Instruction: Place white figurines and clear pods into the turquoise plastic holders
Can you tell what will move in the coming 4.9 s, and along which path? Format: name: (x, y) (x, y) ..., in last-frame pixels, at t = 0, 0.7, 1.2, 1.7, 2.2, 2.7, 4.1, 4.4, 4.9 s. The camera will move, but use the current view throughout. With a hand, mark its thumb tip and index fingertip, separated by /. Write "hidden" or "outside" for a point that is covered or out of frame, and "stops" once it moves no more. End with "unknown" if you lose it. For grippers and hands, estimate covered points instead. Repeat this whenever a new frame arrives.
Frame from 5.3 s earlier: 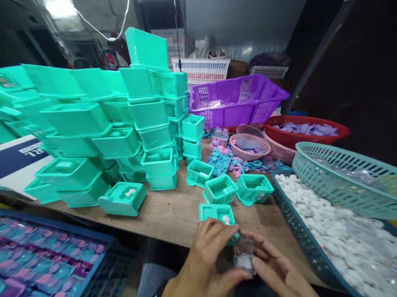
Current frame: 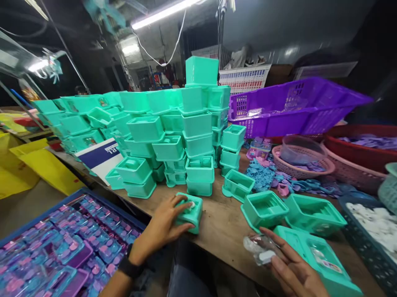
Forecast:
turquoise plastic holder: (189, 212) (230, 243) (231, 242) (231, 244) (232, 242) (233, 242) (224, 242) (220, 241) (221, 241)
clear plastic pod: (262, 250) (247, 235) (247, 236) (254, 236) (246, 236) (243, 237) (229, 241) (225, 245) (227, 239)
left hand: (193, 227)/(195, 206) (242, 276)/(234, 221) (243, 270)/(235, 218) (242, 268)/(235, 217) (242, 267)/(234, 217) (243, 266)/(234, 218) (225, 234)/(225, 218) (225, 232)/(223, 222) (224, 233)/(224, 218)
right hand: (273, 255)/(259, 230) (247, 245)/(247, 222) (250, 247)/(247, 221) (255, 249)/(251, 222) (250, 249)/(245, 222) (247, 249)/(241, 221) (230, 239)/(225, 225) (230, 236)/(229, 221) (225, 228)/(225, 224)

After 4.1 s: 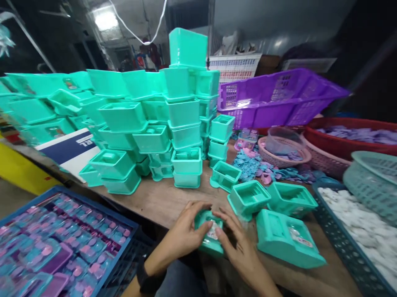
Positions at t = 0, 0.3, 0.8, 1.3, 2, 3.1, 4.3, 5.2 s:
turquoise plastic holder: (289, 238) (289, 238) (289, 238) (289, 238) (289, 238) (285, 238) (288, 261) (291, 240)
turquoise plastic holder: (210, 231) (211, 231) (207, 235) (204, 234) (210, 247) (210, 214) (219, 212) (219, 212)
turquoise plastic holder: (249, 199) (249, 199) (249, 199) (249, 199) (249, 199) (249, 199) (248, 206) (245, 206)
clear plastic pod: (300, 237) (300, 237) (300, 237) (300, 237) (300, 237) (298, 235) (309, 265) hidden
clear plastic pod: (215, 229) (210, 234) (213, 228) (211, 230) (214, 244) (214, 224) hidden hidden
left hand: (211, 223)/(211, 208) (210, 222)/(209, 212) (210, 223)/(210, 208) (209, 228)/(206, 207) (208, 241)/(206, 213) (207, 216)/(209, 213) (235, 218)/(243, 219) (229, 205)/(233, 203)
right hand: (216, 228)/(211, 214) (216, 226)/(215, 210) (211, 218)/(212, 213) (209, 228)/(211, 214) (228, 232)/(224, 221) (303, 239)/(298, 224) (307, 271)/(316, 239) (304, 256)/(295, 243)

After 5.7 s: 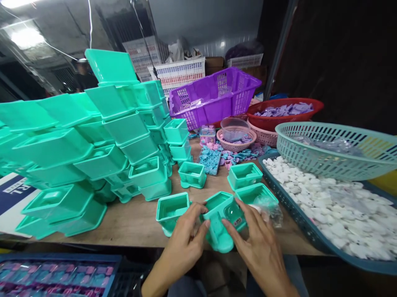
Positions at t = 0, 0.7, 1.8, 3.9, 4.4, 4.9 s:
turquoise plastic holder: (222, 219) (215, 229) (229, 238) (236, 242) (206, 217) (212, 218)
clear plastic pod: (233, 214) (246, 230) (259, 235) (244, 238) (213, 226) (219, 226)
small white figurine: hidden hidden (258, 232) (244, 236) hidden hidden
left hand: (207, 219)/(209, 216) (204, 222)/(205, 223) (216, 222)/(213, 226) (232, 238)/(224, 233) (201, 226)/(208, 229) (207, 231)/(215, 231)
right hand: (225, 223)/(234, 202) (246, 229)/(238, 213) (263, 232)/(256, 228) (247, 246)/(245, 222) (264, 213)/(258, 203) (254, 199)/(252, 201)

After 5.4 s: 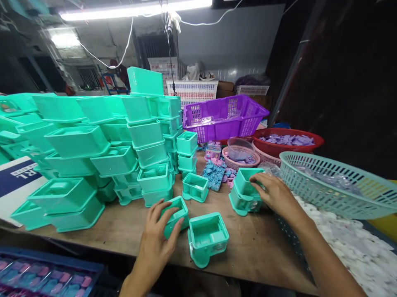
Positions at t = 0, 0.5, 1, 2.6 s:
turquoise plastic holder: (175, 216) (184, 216) (195, 215) (185, 197)
turquoise plastic holder: (208, 238) (207, 239) (231, 226) (195, 180)
turquoise plastic holder: (195, 187) (195, 187) (195, 187) (162, 223)
clear plastic pod: (217, 247) hidden hidden (202, 183)
left hand: (180, 219)/(180, 210) (184, 222)/(182, 206) (199, 202)/(198, 195) (163, 228)/(167, 225)
right hand: (252, 180)/(249, 182) (221, 247)/(214, 240) (252, 238)/(244, 229) (199, 196)/(208, 178)

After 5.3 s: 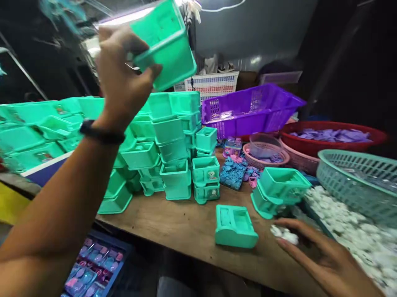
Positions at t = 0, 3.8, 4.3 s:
turquoise plastic holder: (164, 45) (163, 226) (163, 226)
turquoise plastic holder: (116, 183) (113, 179) (123, 195)
left hand: (162, 65)/(153, 55) (116, 185)/(82, 173) (111, 214)/(83, 199)

